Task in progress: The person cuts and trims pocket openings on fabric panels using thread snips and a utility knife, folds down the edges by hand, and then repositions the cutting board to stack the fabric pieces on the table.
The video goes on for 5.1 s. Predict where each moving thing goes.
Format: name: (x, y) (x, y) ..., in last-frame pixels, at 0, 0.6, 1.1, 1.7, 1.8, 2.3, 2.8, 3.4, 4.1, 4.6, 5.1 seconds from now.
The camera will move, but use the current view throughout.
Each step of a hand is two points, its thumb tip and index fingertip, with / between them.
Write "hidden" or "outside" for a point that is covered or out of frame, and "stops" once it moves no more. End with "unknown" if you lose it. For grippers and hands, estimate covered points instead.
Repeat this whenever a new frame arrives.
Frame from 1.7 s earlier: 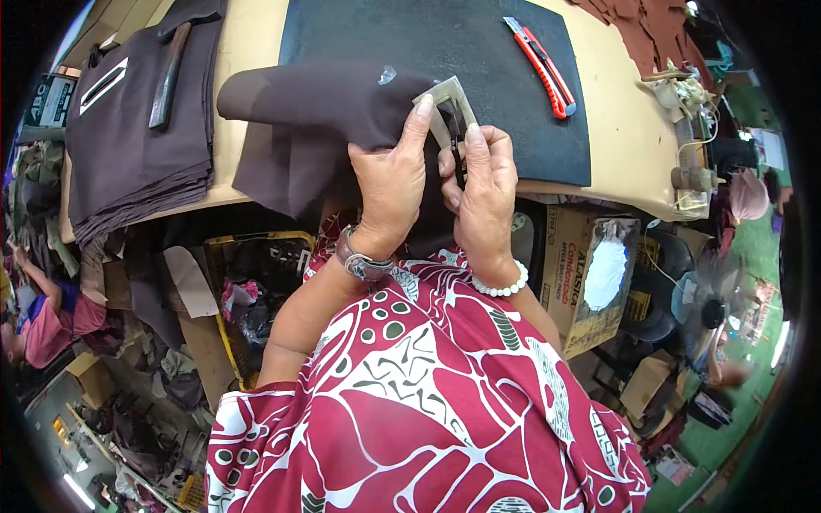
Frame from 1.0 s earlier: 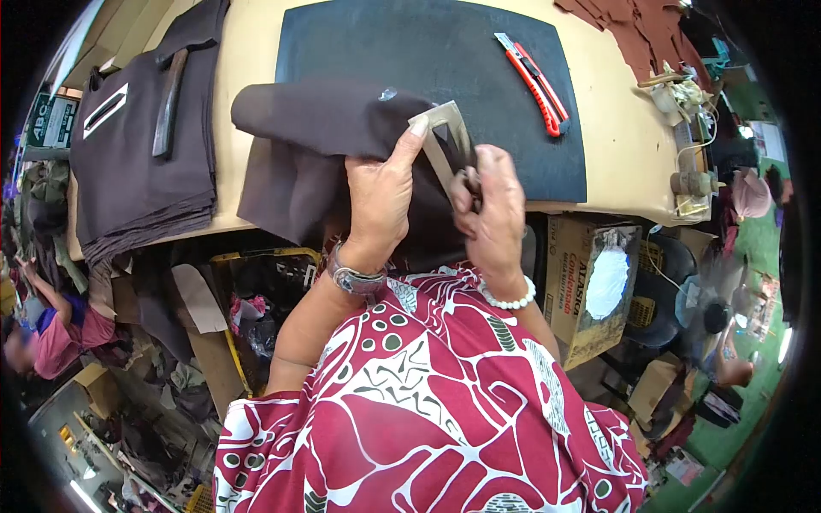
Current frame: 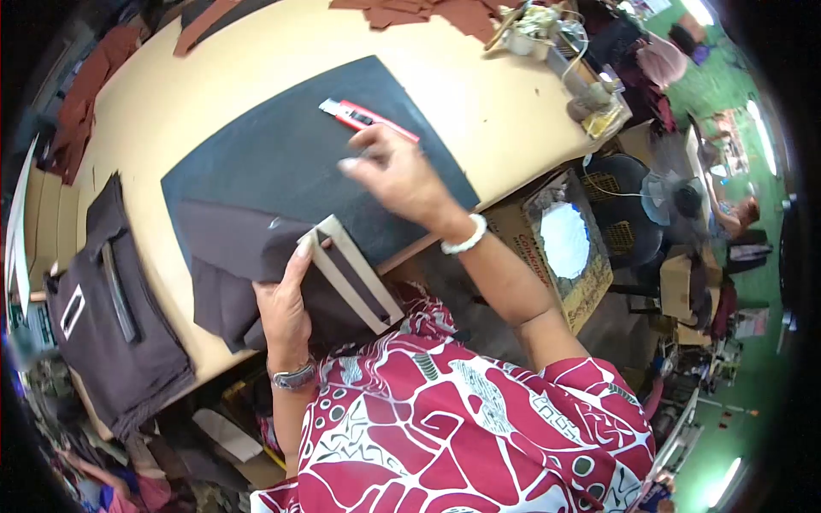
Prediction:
dark brown fabric panel with white pocket frame: (263, 276) (261, 272) (260, 276) (222, 288) (216, 296) (259, 298) (278, 292) (282, 289) (258, 301) stops
left hand: (303, 247)/(292, 228) (298, 243)/(295, 230) (300, 248)/(293, 234) (225, 231)/(215, 221) (210, 247)/(199, 237) (318, 264)/(312, 246) (301, 261)/(303, 246) (300, 262)/(297, 252) (250, 290)/(228, 273) (251, 290)/(231, 271) (249, 290)/(238, 274)
right hand: (347, 166)/(355, 146) (588, 40)/(584, 37) (580, 30)/(578, 30) (296, 255)/(281, 219) (317, 271)/(300, 234) (342, 240)/(310, 219) (370, 248)/(339, 242) (314, 243)/(305, 200) (264, 260)/(250, 210) (264, 255)/(251, 209) (251, 264)/(233, 225)

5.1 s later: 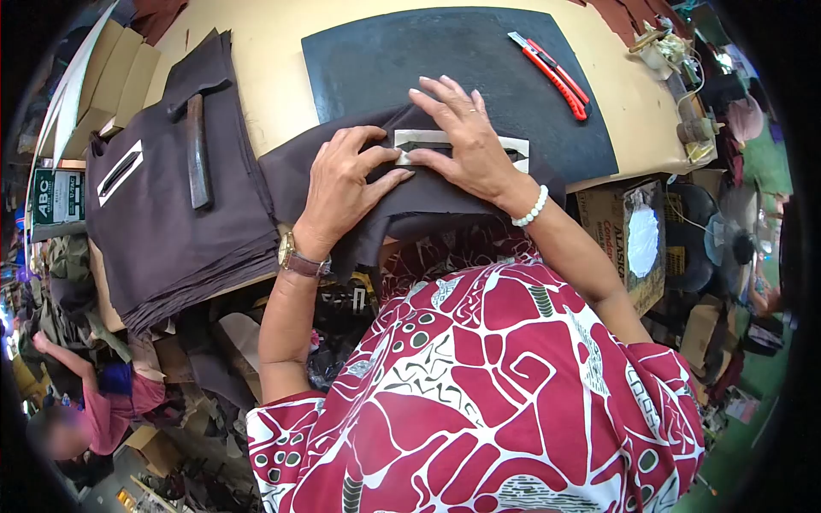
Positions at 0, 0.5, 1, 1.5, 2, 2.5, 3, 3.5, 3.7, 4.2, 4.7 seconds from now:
dark brown fabric panel with white pocket frame: (404, 190) (404, 192) (401, 190) (409, 191) (419, 187) (448, 193) (469, 187) (467, 186) (464, 192) (427, 197) (426, 190)
left hand: (401, 174)/(394, 153) (401, 173)/(395, 152) (410, 174)/(402, 153) (413, 173)/(405, 152) (443, 197)/(433, 179) (441, 186)/(449, 177) (451, 186)/(448, 184) (438, 152)/(435, 147) (437, 177)/(435, 167) (440, 183)/(435, 172) (451, 183)/(445, 168)
right hand: (416, 145)/(416, 97) (444, 169)/(442, 162) (448, 141)/(449, 138) (438, 173)/(437, 168) (488, 165)/(493, 157) (466, 213)/(467, 189) (466, 213)/(472, 197) (466, 210)/(466, 191) (478, 185)/(474, 181) (459, 169)/(459, 164) (463, 166)/(463, 162)

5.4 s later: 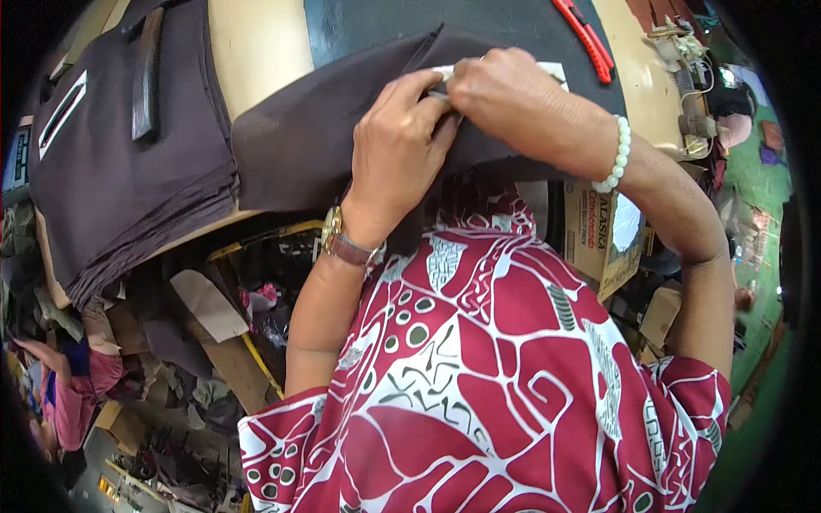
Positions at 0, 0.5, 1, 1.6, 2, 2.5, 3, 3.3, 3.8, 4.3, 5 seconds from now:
dark brown fabric panel with white pocket frame: (417, 122) (414, 117) (417, 119) (413, 121) (413, 128) (407, 134) (427, 133) (418, 117) (387, 8) (415, 43) (416, 43)
left hand: (451, 115)/(446, 98) (453, 116)/(448, 101) (446, 117)/(443, 102) (447, 119)/(444, 102) (446, 120)/(443, 103) (438, 120)/(432, 106) (449, 123)/(439, 108) (417, 103)/(409, 90) (426, 71)/(452, 42) (464, 104)/(436, 88) (453, 106)/(455, 93)
right hand: (476, 104)/(468, 98) (481, 95)/(487, 87) (479, 114)/(483, 106) (481, 91)/(481, 81) (473, 110)/(476, 103) (483, 111)/(457, 100) (489, 92)/(479, 93) (377, 45)/(368, 26) (531, 69)/(547, 120) (493, 89)/(483, 67) (494, 78)/(492, 48)

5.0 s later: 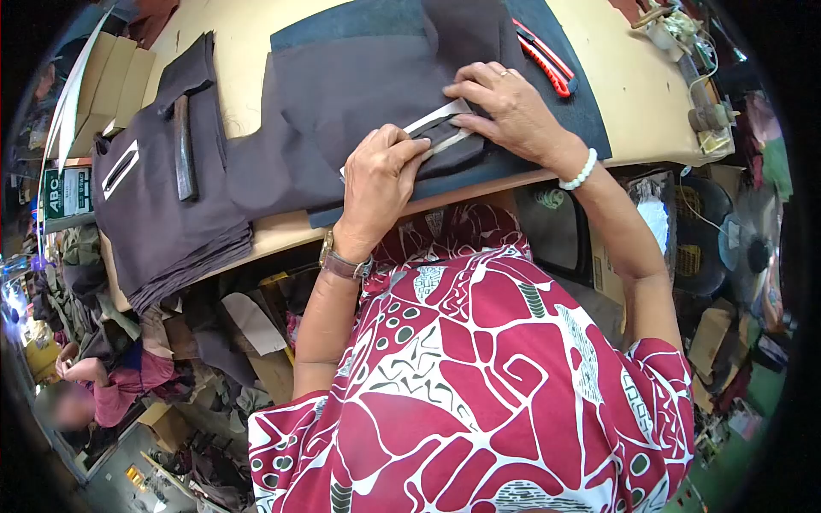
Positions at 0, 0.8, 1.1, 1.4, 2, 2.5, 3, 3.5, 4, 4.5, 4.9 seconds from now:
dark brown fabric panel with white pocket frame: (385, 105) (367, 121) (367, 124) (365, 131) (374, 100) (186, 89) (115, 20) (158, 87) (195, 126) (150, 196) (155, 197)
left hand: (423, 153)/(423, 142) (361, 205)/(351, 201) (365, 208)/(353, 198) (367, 216)/(349, 201) (296, 72)/(286, 69) (52, 171)/(55, 167) unknown
right hand: (458, 120)/(453, 93) (437, 134)/(427, 81) (375, 192)/(349, 148) (390, 171)/(369, 103) (335, 50)/(335, 11) outside unknown

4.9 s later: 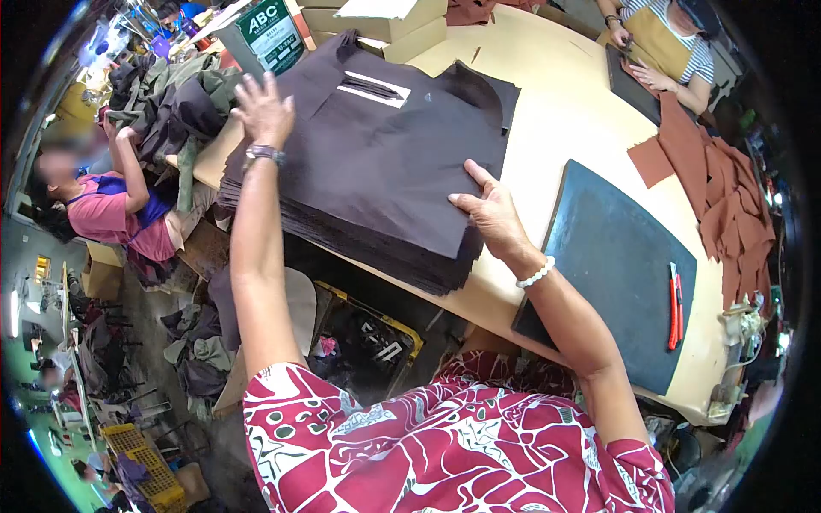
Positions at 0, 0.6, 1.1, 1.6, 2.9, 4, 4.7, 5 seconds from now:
dark brown fabric panel with white pocket frame: (378, 154) (383, 149) (383, 158) (386, 158) (358, 132) (387, 150) stops
hammer: hidden hidden hidden hidden (535, 162) (476, 158) (468, 154) (468, 154)
left hand: (287, 99)/(267, 75) (333, 75)/(322, 67) (299, 40)/(273, 42) (397, 86)/(374, 67) (408, 100)/(390, 76) (416, 186)/(397, 168) (577, 313)/(574, 272) (603, 336)/(616, 302)
right hand: (453, 199)/(466, 169) (455, 213)/(465, 179) (457, 213)/(465, 182) (478, 197)/(478, 175) (526, 154)/(546, 132) (464, 167)/(469, 131) (676, 312)/(683, 314) (671, 308)/(677, 309)

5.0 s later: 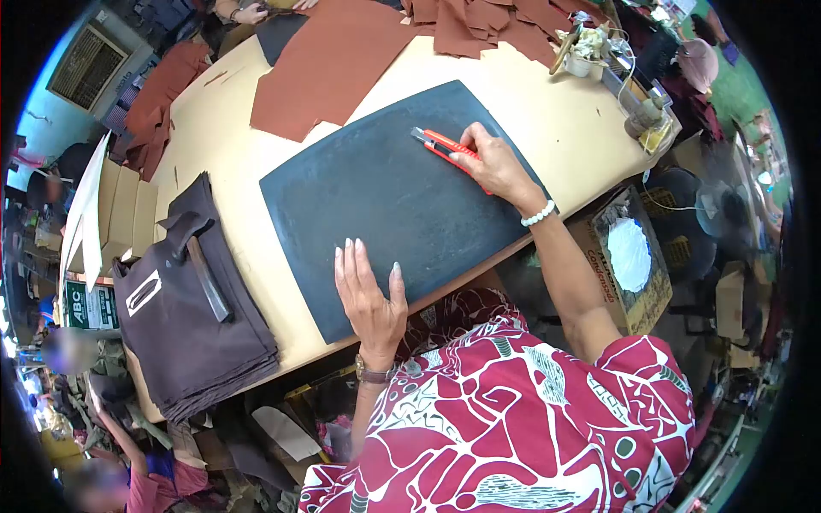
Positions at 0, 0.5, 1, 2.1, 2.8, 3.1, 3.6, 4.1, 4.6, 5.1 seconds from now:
red utility knife: (454, 154) (445, 205) (405, 247) (614, 105) (598, 115) stops
dark blue-green cutting board: (395, 203) (395, 203) (395, 203) (395, 203) (395, 203) (395, 203) (382, 206) (382, 200) (392, 249) (400, 250)
left hand: (392, 268)/(360, 242) (402, 269)/(376, 243) (398, 269)/(372, 244) (380, 278)/(358, 253) (371, 271)/(349, 249) (373, 268)/(350, 247) (352, 267)/(320, 251) (316, 278)/(289, 269) (338, 346)/(310, 337) (336, 359)/(320, 353)
right hand: (455, 154)/(466, 144) (449, 186)/(434, 195) (405, 241)/(396, 242) (610, 98)/(617, 92) (485, 144)/(483, 119) (531, 225)/(526, 192) (503, 163)/(513, 144) (472, 164)/(497, 136) (498, 210)/(519, 177) (541, 212)/(553, 201)

